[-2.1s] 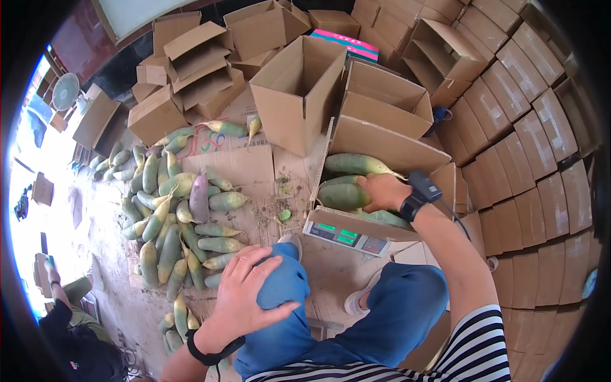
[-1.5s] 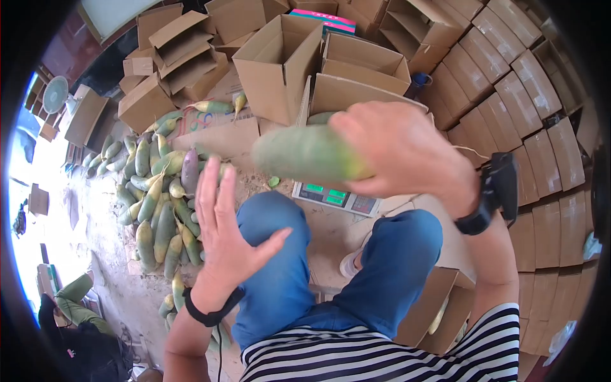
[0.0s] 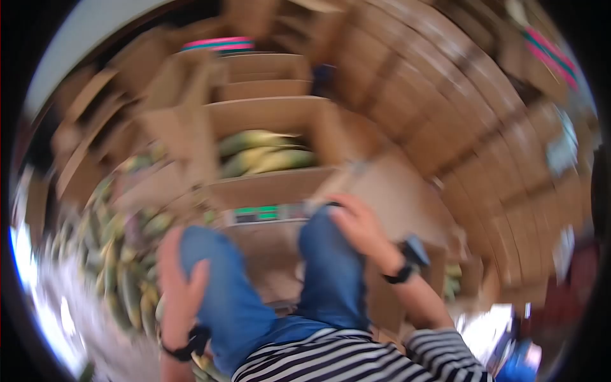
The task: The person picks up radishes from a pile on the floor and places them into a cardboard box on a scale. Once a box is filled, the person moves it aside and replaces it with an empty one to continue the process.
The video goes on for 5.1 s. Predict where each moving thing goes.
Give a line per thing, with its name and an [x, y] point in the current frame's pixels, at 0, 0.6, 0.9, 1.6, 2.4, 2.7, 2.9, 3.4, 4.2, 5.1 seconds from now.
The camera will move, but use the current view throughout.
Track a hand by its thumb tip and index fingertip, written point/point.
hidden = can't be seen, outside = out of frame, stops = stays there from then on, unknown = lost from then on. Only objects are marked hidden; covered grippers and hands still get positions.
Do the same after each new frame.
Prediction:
open cardboard box with a few radishes: hidden [433, 352] [433, 352] [433, 352] [416, 361] [414, 369] [415, 369] [440, 350] stops
open cardboard box of large radishes: [401, 296] [401, 296] [401, 296] [401, 296] [401, 296] [401, 296] [401, 296] [401, 296] [416, 286] [404, 300]
left hand: [200, 265]/[178, 233] [207, 235]/[204, 217] [220, 229]/[216, 210] [218, 223]/[214, 205] [224, 223]/[222, 205] [221, 228]/[220, 210] [217, 229]/[216, 210] [213, 230]/[212, 213] [216, 227]/[214, 208] [221, 230]/[219, 212]
right hand: [335, 215]/[329, 198] [377, 286]/[369, 286] [370, 302]/[370, 298] [411, 366]/[417, 364] [402, 374]/[403, 380] [404, 381]/outside outside [414, 326]/[401, 334] [437, 322]/[435, 327] [398, 346]/[393, 349]

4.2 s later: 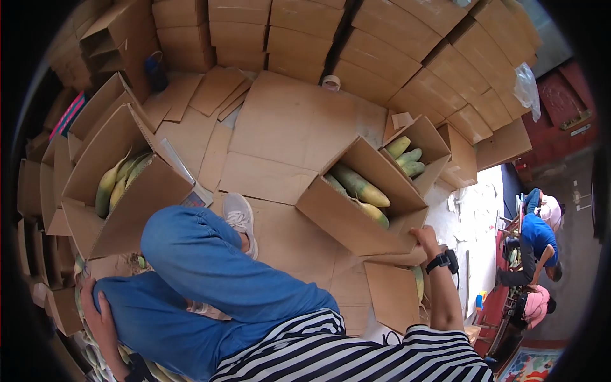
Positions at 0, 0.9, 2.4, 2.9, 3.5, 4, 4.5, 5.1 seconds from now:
open cardboard box of radishes: [122, 181] [122, 181] [122, 181] [122, 181] [122, 181] [122, 182] [144, 167] [350, 198]
green radish with a pale root end: hidden hidden hidden hidden hidden [121, 208] [135, 201] [333, 221]
thick green radish with a long root: [138, 172] [138, 172] [138, 172] [138, 172] [138, 172] [138, 172] [147, 174] [348, 208]
open cardboard box of large radishes: [363, 201] [348, 229] [352, 289] [368, 294] [347, 284] stops
left hand: [97, 294]/[90, 280] [99, 294]/[93, 281] [98, 306]/[90, 291] [99, 312]/[87, 299] [64, 245]/[57, 241] [85, 237]/[82, 236] [82, 217]/[81, 213] [286, 187]/[288, 184]
right hand: [411, 228]/[413, 234] [372, 283]/[370, 287] [313, 279]/[319, 271] [334, 286]/[335, 274] [219, 183]/[219, 185] [124, 135]/[149, 128] [181, 132]/[201, 132] [409, 208]/[411, 212]

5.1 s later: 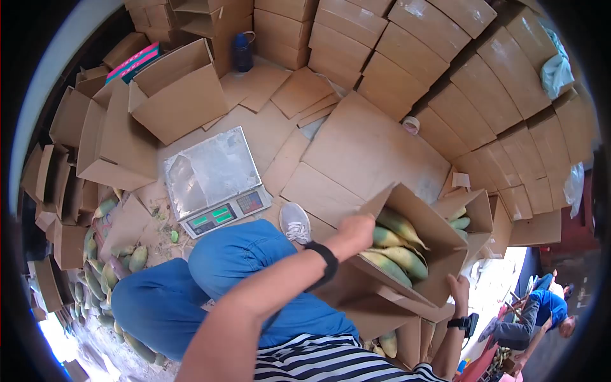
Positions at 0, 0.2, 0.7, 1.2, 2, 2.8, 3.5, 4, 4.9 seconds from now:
open cardboard box of radishes: [406, 250] [401, 266] [372, 257] stops
green radish with a pale root end: [386, 267] [380, 282] [372, 295] hidden hidden hidden hidden hidden hidden
thick green radish with a long root: [403, 261] [399, 274] [392, 288] hidden hidden hidden hidden hidden hidden
open brown cardboard box: [180, 93] [180, 93] [180, 93] [180, 93] [170, 83] [173, 161] [181, 158] stops
green and yellow radish with a long tail: hidden hidden hidden [165, 320] [165, 320] [165, 320] [165, 320] [168, 319] [124, 323]
left hand: [363, 231]/[365, 227] [370, 252]/[365, 247] [203, 221]/[198, 200] [188, 232]/[180, 216] [170, 245]/[162, 226] [191, 237]/[189, 232] [76, 280]/[69, 272] [173, 332]/[162, 324] [135, 345]/[129, 331]
right hand: [449, 274]/[448, 277] [438, 290]/[438, 297] [436, 187]/[443, 185] [183, 91]/[176, 73] [187, 106]/[189, 103] [194, 194]/[191, 183] [116, 310]/[98, 314] [142, 336]/[125, 327] [128, 342]/[103, 333]

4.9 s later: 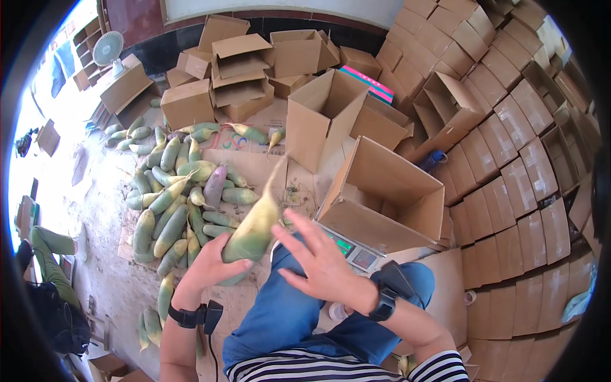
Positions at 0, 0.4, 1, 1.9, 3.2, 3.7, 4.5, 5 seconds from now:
green and yellow radish with a long tail: [250, 237] [357, 230] [367, 199] hidden hidden hidden hidden hidden
green radish with a yellow tip: [190, 326] [190, 326] [190, 326] [190, 326] [211, 311] [235, 237] [389, 200] [362, 208]
left hand: [249, 265]/[241, 245] [321, 272]/[302, 208] [308, 260]/[304, 226] [310, 261]/[305, 228] [223, 325]/[211, 325] [229, 262]/[212, 232] [318, 258]/[313, 232] [319, 253]/[315, 229]
right hand: [284, 266]/[277, 233] [382, 248]/[374, 204] [372, 212]/[376, 195] [344, 188]/[337, 170] [239, 255]/[241, 242] [251, 253]/[232, 222] [395, 213]/[403, 194] [379, 217]/[381, 206]

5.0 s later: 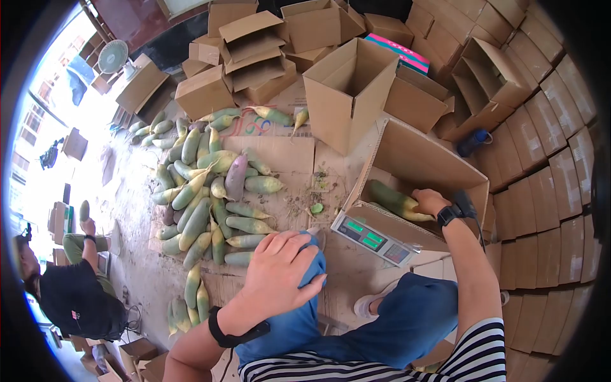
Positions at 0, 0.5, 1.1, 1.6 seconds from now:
left hand: [319, 277]/[314, 250] [309, 283]/[301, 260] [270, 304]/[258, 274] [207, 260]/[195, 254]
right hand: [413, 212]/[416, 198] [319, 239]/[309, 212] [215, 310]/[194, 286] [235, 281]/[217, 271]

